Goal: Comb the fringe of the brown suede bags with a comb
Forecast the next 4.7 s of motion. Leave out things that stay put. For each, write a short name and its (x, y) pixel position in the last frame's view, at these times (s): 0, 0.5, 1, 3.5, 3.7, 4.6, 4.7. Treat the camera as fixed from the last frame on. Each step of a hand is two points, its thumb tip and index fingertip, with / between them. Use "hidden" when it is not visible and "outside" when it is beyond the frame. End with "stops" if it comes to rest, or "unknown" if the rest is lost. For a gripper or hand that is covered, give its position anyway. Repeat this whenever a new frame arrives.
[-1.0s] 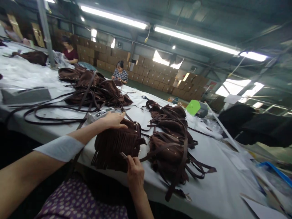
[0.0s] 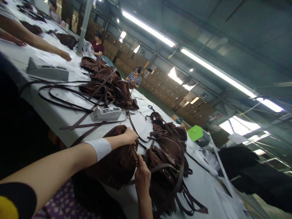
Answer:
brown suede fringed bag: (116, 161) (119, 155) (120, 157) (112, 150) (111, 151) (102, 158) (102, 161)
small white comb: (138, 157) (119, 169) (119, 174) (121, 166) (125, 153) (115, 159) (115, 161)
left hand: (136, 145)/(133, 141) (144, 139)/(139, 137) (144, 144)/(141, 141) (129, 143)/(125, 146) (126, 149)/(121, 152) (127, 146)/(130, 142) (124, 156)/(131, 143)
right hand: (140, 165)/(137, 153) (125, 175)/(121, 164) (121, 183)/(121, 171) (122, 174)/(121, 166) (129, 156)/(126, 152) (117, 163)/(114, 156) (116, 165)/(112, 159)

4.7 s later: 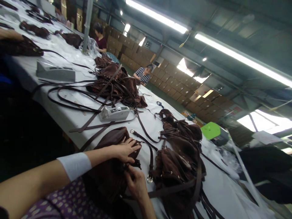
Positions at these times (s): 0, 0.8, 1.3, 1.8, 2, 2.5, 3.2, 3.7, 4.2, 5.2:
brown suede fringed bag: (112, 167) (112, 169) (113, 169) (112, 164) (112, 160) (113, 161) (115, 162) (108, 175) (92, 207) (137, 140)
small white comb: (126, 167) (121, 177) (124, 176) (131, 183) (135, 161) (117, 166) (108, 182) (129, 189) (132, 175) (141, 196)
left hand: (135, 161)/(142, 147) (137, 157)/(141, 150) (140, 161)/(133, 163) (136, 156)/(134, 157) (119, 173)/(129, 173) unknown
right hand: (127, 171)/(123, 165) (124, 180)/(120, 175) (126, 179)/(123, 172) (131, 189)/(127, 183) (136, 163)/(133, 163) (121, 171)/(117, 171) (117, 186)/(112, 180) (131, 193)/(131, 178) (136, 186)/(129, 169) unknown

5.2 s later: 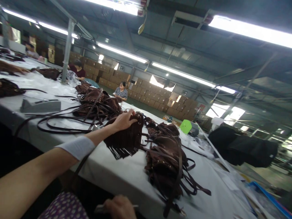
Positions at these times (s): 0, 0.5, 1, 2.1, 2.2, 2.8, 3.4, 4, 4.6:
brown suede fringed bag: (125, 136) (118, 152) (127, 147) (132, 139) (132, 133) (132, 137) (134, 136) (135, 139) (136, 114)
small white comb: (132, 159) (136, 162) (106, 183) (108, 213) (108, 215) (115, 176) (125, 157) (103, 192) (116, 191)
left hand: (136, 122)/(134, 117) (140, 131)/(141, 124) (147, 126)/(149, 123) (142, 114)/(142, 112) (143, 113)/(143, 110) (146, 115)/(146, 113) (149, 114)/(148, 112) (147, 114)/(147, 112) (148, 97)/(148, 95)

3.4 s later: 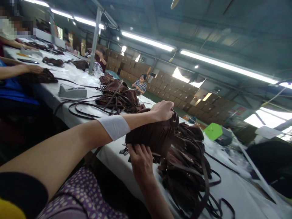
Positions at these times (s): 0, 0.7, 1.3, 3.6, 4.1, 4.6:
brown suede fringed bag: (151, 134) (152, 138) (157, 110) (147, 132) (143, 124) (140, 115)
small white comb: (139, 156) (115, 182) (126, 186) (126, 168) (151, 149) (125, 176)
left hand: (173, 112)/(172, 109) (170, 111)/(170, 109) (175, 91)/(176, 88) (166, 109)/(166, 108) (166, 107)/(167, 104) (159, 93)/(157, 89)
right hand: (133, 150)/(130, 145) (116, 184)/(112, 176) (137, 185)/(131, 177) (123, 174)/(122, 171) (145, 150)/(142, 146) (124, 177)/(122, 175)

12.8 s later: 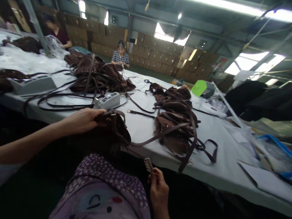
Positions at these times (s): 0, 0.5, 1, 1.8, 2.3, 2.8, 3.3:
brown suede fringed bag: (106, 131) (119, 110) (125, 99) (144, 70) (147, 90) (149, 83) (147, 99)
small white comb: (149, 167) (165, 168) (153, 145) (135, 175) (138, 121) (130, 175) (133, 128)
left hand: (103, 122)/(107, 120) (132, 80)/(129, 77) (151, 62)/(144, 63) (175, 1)/(159, 21) (180, 51)/(170, 59) (178, 19)/(170, 32) (179, 61)/(170, 65)
right hand: (153, 173)/(152, 170) (162, 178)/(164, 169) (170, 151)/(157, 144) (141, 173)/(137, 175) (141, 127)/(134, 124) (134, 169)/(133, 171) (134, 132)/(129, 129)

